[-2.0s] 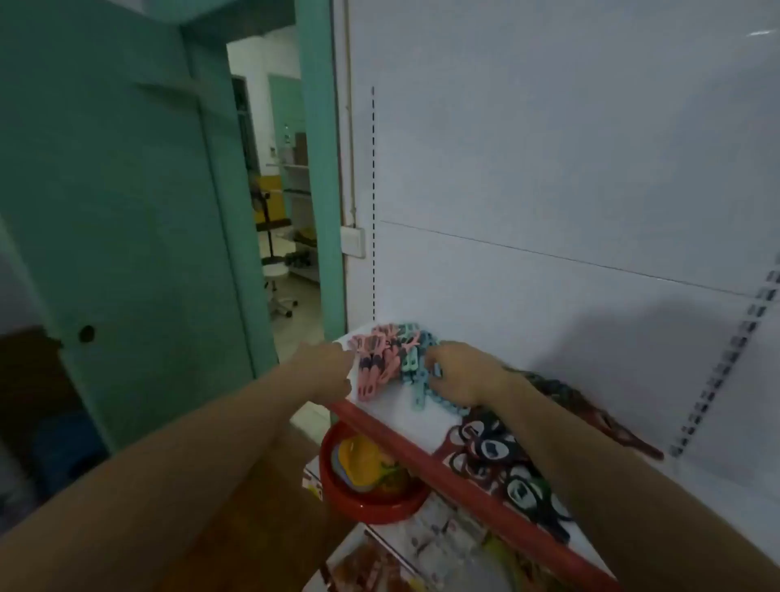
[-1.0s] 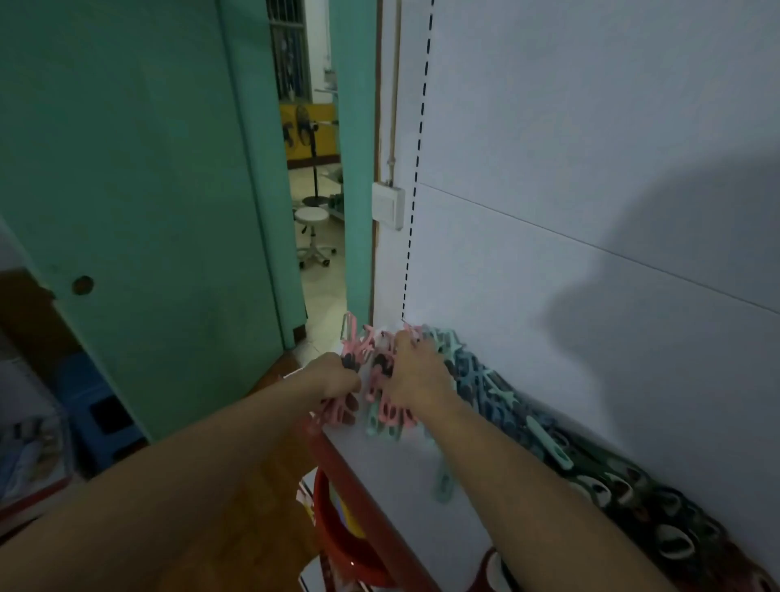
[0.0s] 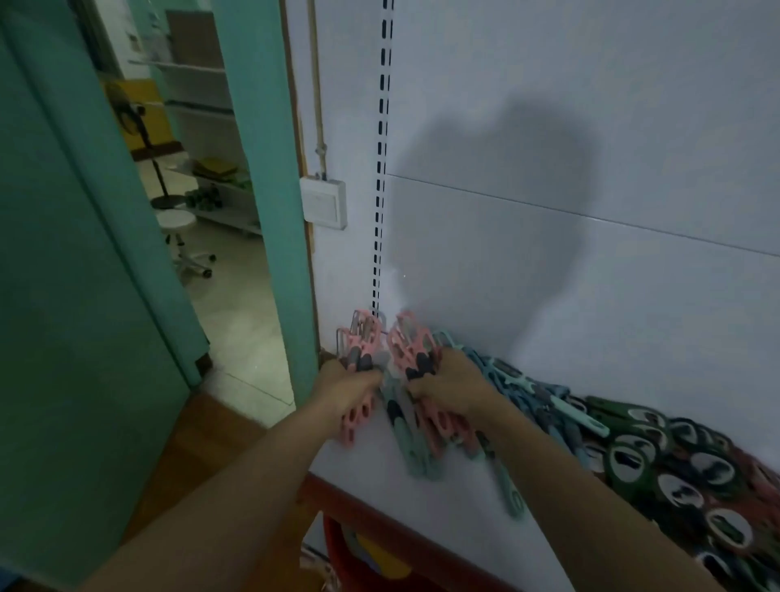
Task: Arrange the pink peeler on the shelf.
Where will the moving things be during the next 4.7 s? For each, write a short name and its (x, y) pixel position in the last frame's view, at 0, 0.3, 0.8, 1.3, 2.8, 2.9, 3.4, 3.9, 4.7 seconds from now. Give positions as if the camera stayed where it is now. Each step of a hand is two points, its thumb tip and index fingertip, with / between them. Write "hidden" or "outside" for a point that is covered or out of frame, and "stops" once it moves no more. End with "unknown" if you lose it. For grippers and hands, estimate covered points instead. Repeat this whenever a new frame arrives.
bunch of pink peelers: (358, 370) (361, 365) (342, 356) (389, 333) outside hidden hidden outside hidden
bunch of pink peelers: (423, 370) (438, 360) (401, 394) (503, 358) hidden hidden hidden hidden hidden
left hand: (378, 379)/(371, 378) (377, 382)/(373, 376) (366, 363)/(359, 357) (416, 340)/(407, 335) unknown
right hand: (413, 391)/(428, 384) (431, 383)/(440, 371) (395, 416)/(416, 397) (490, 373)/(489, 368) unknown

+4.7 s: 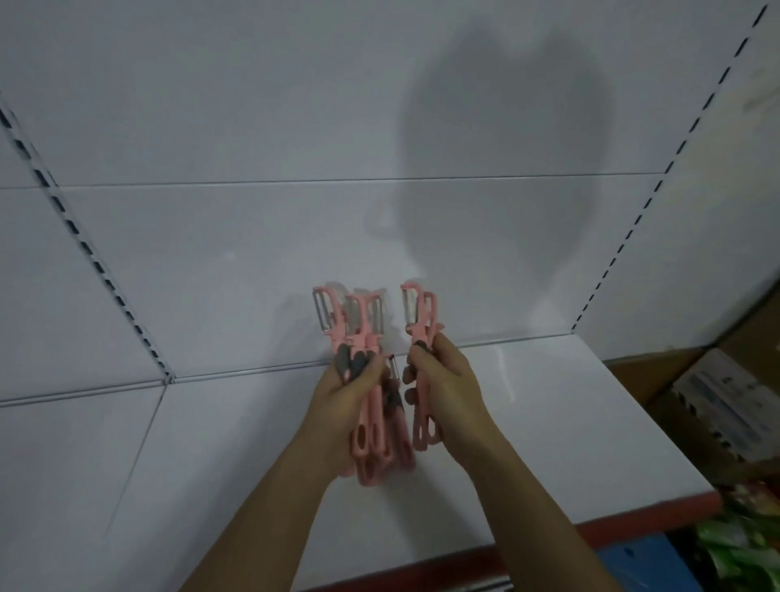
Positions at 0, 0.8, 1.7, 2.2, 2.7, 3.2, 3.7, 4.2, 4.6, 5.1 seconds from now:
bunch of pink peelers: (357, 366) (504, 320) (532, 314) (529, 310) (537, 312) (522, 306) (523, 308) (525, 308) (541, 322) (516, 312)
pink peeler: (422, 354) (595, 350) (601, 357) (594, 362) (596, 361) (581, 322) hidden hidden hidden hidden
pink peeler: hidden hidden hidden hidden hidden (607, 312) (594, 355) (589, 362) (605, 353) hidden
left hand: (388, 357)/(389, 346) (534, 332)/(524, 319) (547, 333)/(548, 325) (538, 338)/(537, 332) (549, 341)/(543, 332) (546, 327)/(544, 331) (542, 329)/(536, 335) (544, 329)/(537, 334) (558, 339)/(560, 344) (533, 321)/(547, 320)
right hand: (409, 349)/(396, 344) (594, 353)/(575, 333) (608, 366)/(595, 353) (608, 377)/(597, 366) (607, 377)/(596, 368) (607, 315)/(591, 313) (599, 367)/(596, 354) (594, 376)/(589, 360) (594, 341)/(595, 333) (617, 332)/(604, 321)

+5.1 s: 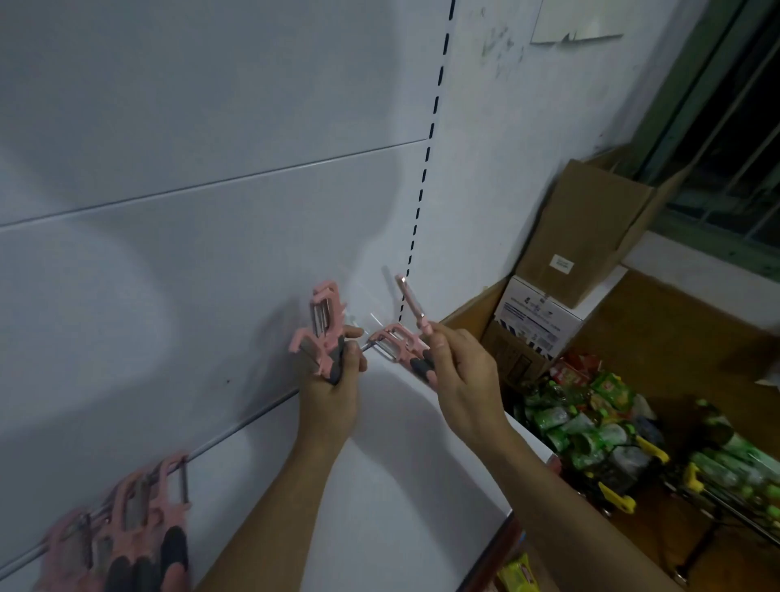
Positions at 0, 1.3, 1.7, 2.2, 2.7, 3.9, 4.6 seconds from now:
bunch of pink peelers: (325, 342) (327, 337) (330, 337) (370, 367) (299, 367) (340, 351) hidden
pink peeler: (427, 330) (412, 360) (412, 368) hidden hidden hidden hidden
pink peeler: hidden hidden hidden (401, 359) (426, 359) (402, 376) (402, 376)
left hand: (349, 343)/(362, 340) (358, 350)/(366, 347) (360, 352)/(367, 350) (402, 391)/(424, 385) (344, 366)/(343, 358) (351, 374)/(359, 366) (326, 357)/(340, 349)
right hand: (435, 333)/(420, 322) (425, 372)/(416, 361) (421, 381)/(415, 370) (400, 352)/(398, 371) (418, 367)/(415, 350) (392, 363)/(390, 351) (409, 362)/(410, 341)

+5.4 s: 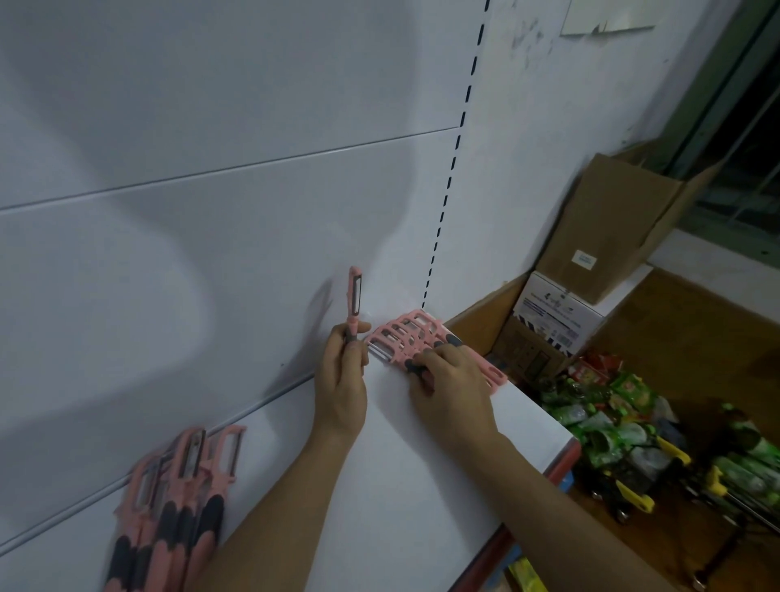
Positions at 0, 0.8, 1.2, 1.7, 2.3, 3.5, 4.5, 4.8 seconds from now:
bunch of pink peelers: (171, 519) (171, 519) (171, 519) (171, 519) (171, 519) (236, 407) (323, 350) (324, 352)
pink peeler: (352, 330) (409, 335) (420, 351) (408, 378) (406, 385) (398, 398) hidden hidden
left hand: (357, 340)/(376, 329) (408, 349)/(412, 322) (356, 396)/(364, 378) (353, 399)/(360, 380) (351, 401)/(357, 382) (283, 445)/(244, 400) (345, 372)/(336, 359) (347, 368)/(337, 348)
right hand: (418, 368)/(411, 361) (411, 332)/(401, 333) (410, 352)/(421, 348) (408, 373)/(404, 371) (405, 374)/(403, 375) (257, 413)/(251, 430) (395, 382)/(388, 372) (390, 390)/(385, 380)

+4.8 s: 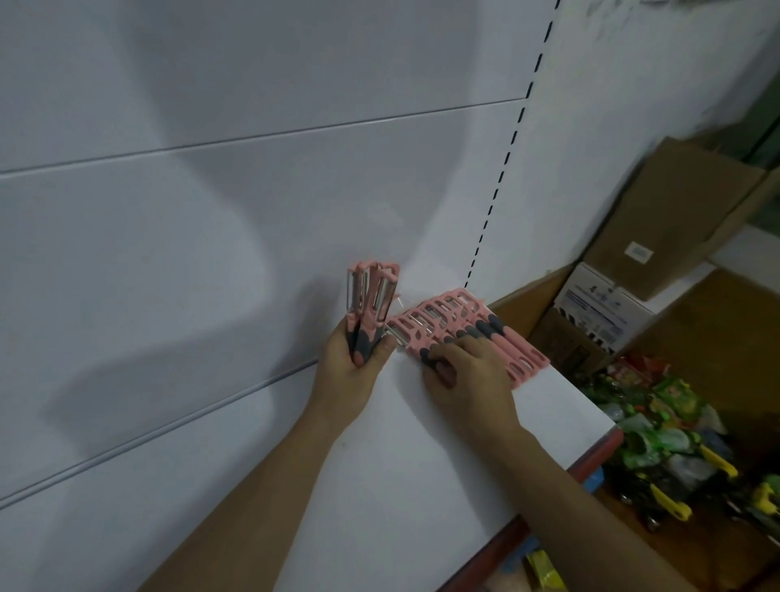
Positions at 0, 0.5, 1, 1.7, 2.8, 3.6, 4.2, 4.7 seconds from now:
bunch of pink peelers: (368, 321) (371, 320) (346, 310) (347, 308) (359, 313) (332, 310) (332, 304) (367, 313)
pink peeler: hidden hidden (441, 317) (425, 358) (415, 366) hidden hidden hidden
pink peeler: hidden hidden hidden hidden (411, 321) (414, 374) (408, 371) (402, 372)
left hand: (395, 333)/(386, 313) (393, 347)/(391, 332) (372, 322)/(369, 325) (375, 318)/(368, 322) (390, 330)/(384, 324) (353, 329)/(364, 318) (351, 329)/(358, 314) (378, 332)/(387, 319)
right hand: (432, 361)/(427, 351) (426, 355)/(425, 348) (442, 315)/(425, 311) (426, 367)/(421, 356) (414, 312)/(406, 316) (409, 371)/(405, 361) (406, 373)/(400, 357) (404, 326)/(400, 309)

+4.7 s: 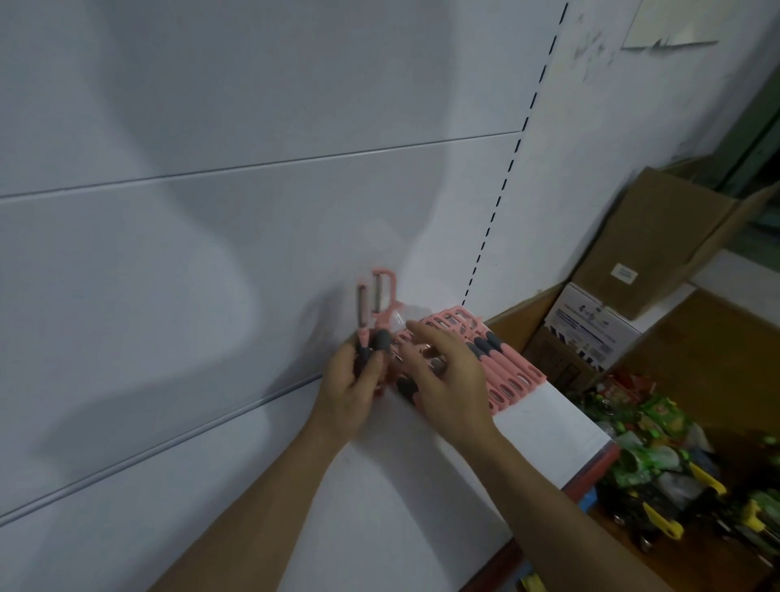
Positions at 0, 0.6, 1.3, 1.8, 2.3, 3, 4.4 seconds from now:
pink peeler: hidden (421, 360) (395, 395) (402, 387) (395, 395) hidden hidden
pink peeler: hidden (314, 344) (328, 338) (342, 345) (405, 330) (389, 397) (388, 397)
left hand: (383, 349)/(392, 336) (325, 344)/(334, 337) (328, 345)/(340, 345) (331, 355)/(361, 341) (364, 349)/(377, 340) (326, 410)/(337, 396) (326, 413)/(337, 397)
right hand: (409, 342)/(404, 326) (414, 368)/(418, 328) (394, 396)/(392, 384) (391, 389)/(395, 369) (409, 328)/(408, 327) (391, 400)/(386, 392) (390, 402)/(391, 398)

